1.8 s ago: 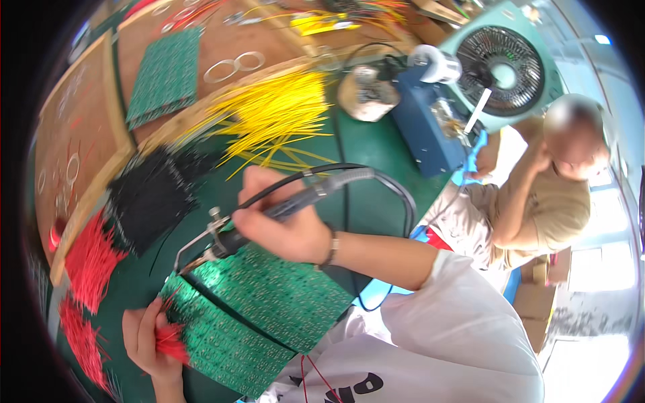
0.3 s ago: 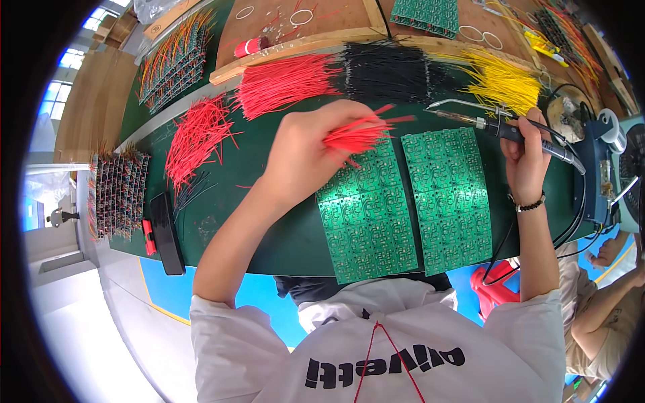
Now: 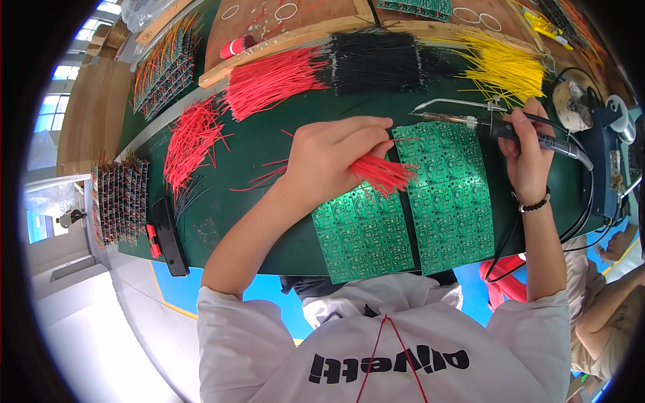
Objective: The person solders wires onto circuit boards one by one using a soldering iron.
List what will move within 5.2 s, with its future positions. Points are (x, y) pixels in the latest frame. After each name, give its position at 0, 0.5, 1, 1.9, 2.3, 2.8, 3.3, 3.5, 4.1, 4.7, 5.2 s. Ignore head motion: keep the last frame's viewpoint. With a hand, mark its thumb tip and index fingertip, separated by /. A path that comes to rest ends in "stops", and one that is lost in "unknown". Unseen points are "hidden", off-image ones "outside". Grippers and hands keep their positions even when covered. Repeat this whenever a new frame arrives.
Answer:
soldering iron with solder feeder: (509, 131) (507, 146) (506, 146) (508, 144) (528, 135) (534, 136) (526, 135) (523, 141) (520, 151) (519, 152) (528, 140)
bundle of red wires: (375, 171) (379, 179) (381, 178) (381, 176) (342, 129) (330, 86) (390, 154) (400, 162) (401, 172) (404, 173) (394, 147)
left hand: (377, 144)/(379, 136) (381, 148)/(382, 143) (379, 148)/(382, 143) (379, 146)/(382, 141) (354, 114)/(356, 102) (358, 85)/(359, 87) (405, 135)/(413, 127) (410, 141)/(413, 133) (403, 143)/(407, 139) (402, 144)/(407, 139) (401, 119)/(407, 116)
right hand: (513, 112)/(524, 129) (519, 130)/(530, 140) (518, 129)/(529, 141) (524, 126)/(534, 138) (545, 118)/(550, 131) (550, 120)/(552, 128) (538, 121)/(546, 135) (533, 126)/(545, 140) (535, 133)/(544, 144) (532, 133)/(544, 145) (545, 126)/(550, 136)

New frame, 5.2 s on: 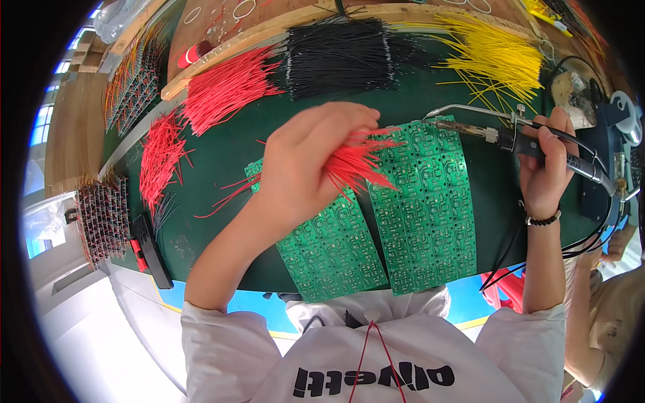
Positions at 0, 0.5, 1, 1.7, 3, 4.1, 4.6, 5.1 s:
soldering iron with solder feeder: (522, 142) (540, 140) (528, 146) (524, 154) (530, 128) (531, 158) stops
bundle of red wires: (353, 161) (273, 117) (399, 170) hidden (374, 134) (394, 177) hidden hidden
left hand: (361, 127)/(368, 121) (302, 95)/(307, 83) (408, 150)/(413, 137) unknown
right hand: (543, 127)/(549, 138) (569, 129)/(562, 112) (546, 131)/(555, 146) (542, 138)/(553, 151) (545, 119)/(555, 135) (550, 142)/(562, 152) (543, 144)/(557, 154) (548, 142)/(561, 152)

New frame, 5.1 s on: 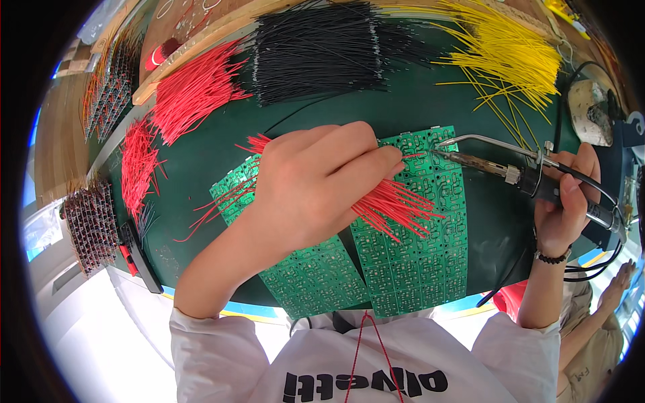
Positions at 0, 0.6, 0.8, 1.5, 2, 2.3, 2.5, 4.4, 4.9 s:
soldering iron with solder feeder: (540, 184) (544, 166) (541, 172) (532, 180) (532, 180) (532, 180) (532, 180) hidden (536, 179)
bundle of red wires: hidden (375, 177) (382, 177) (382, 183) (382, 186) (382, 187) stops

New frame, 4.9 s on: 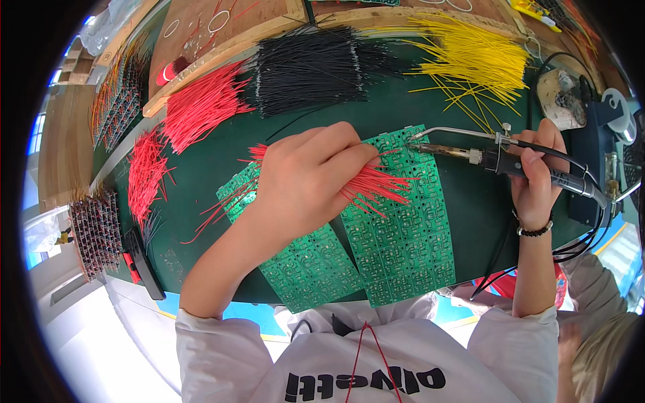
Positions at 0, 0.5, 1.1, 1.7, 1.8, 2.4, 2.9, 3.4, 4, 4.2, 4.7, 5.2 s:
soldering iron with solder feeder: (507, 163) (504, 166) (509, 159) (514, 143) (518, 138) (519, 126) (529, 136) (528, 121) (533, 149) (527, 158) (521, 163) (521, 162)
bundle of red wires: (370, 184) (370, 184) (367, 177) (226, 150) (218, 167) (270, 233) (302, 159) (342, 149) (393, 145) (394, 158) (391, 162) (389, 164)
right hand: (525, 145)/(540, 158) (521, 147)/(536, 158) (526, 146)/(541, 157) (524, 132)/(537, 145) (524, 128)/(537, 143) (529, 120)/(536, 135) (532, 123)/(539, 138) (543, 114)/(549, 132) (552, 139)/(554, 155) (544, 145)/(548, 157) (538, 148)/(548, 163) (538, 148)/(547, 163)

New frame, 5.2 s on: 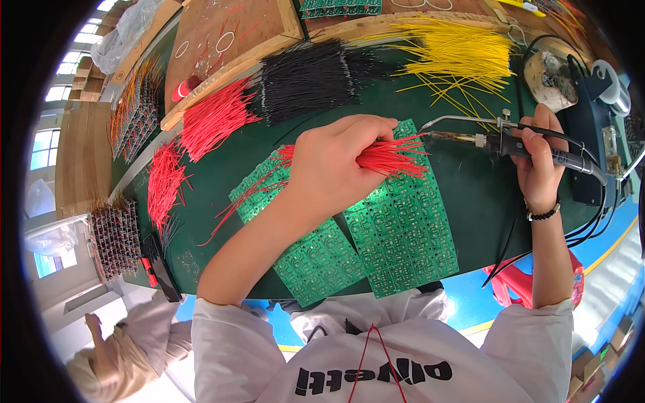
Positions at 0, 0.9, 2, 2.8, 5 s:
soldering iron with solder feeder: (511, 145) (515, 143) (517, 126) (336, 202) (341, 202)
bundle of red wires: (383, 158) (385, 159) (202, 260) (243, 258) hidden
left hand: (384, 156)/(385, 138) (386, 158)/(383, 139) (207, 237)/(200, 227) (246, 231)/(239, 223) unknown
right hand: (525, 128)/(538, 143) (530, 127)/(541, 138) (534, 108)/(533, 103) (329, 196)/(366, 177) (334, 188)/(366, 177)

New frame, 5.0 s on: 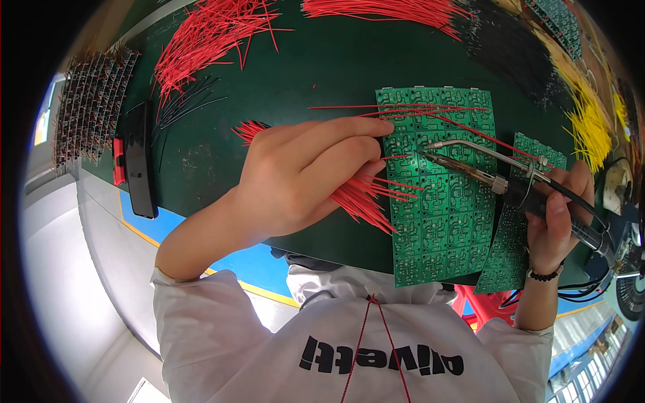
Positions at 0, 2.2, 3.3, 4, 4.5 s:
soldering iron with solder feeder: (529, 198) (521, 230) (546, 224) (522, 250) (523, 252)
bundle of red wires: hidden (346, 243) (200, 272) (365, 273) (370, 270)
single red wire: hidden (400, 198) (346, 197) stops
right hand: (552, 191)/(564, 197) (544, 233)/(556, 225) (574, 221)/(579, 225) (549, 254)/(560, 243) (550, 259)/(556, 240)

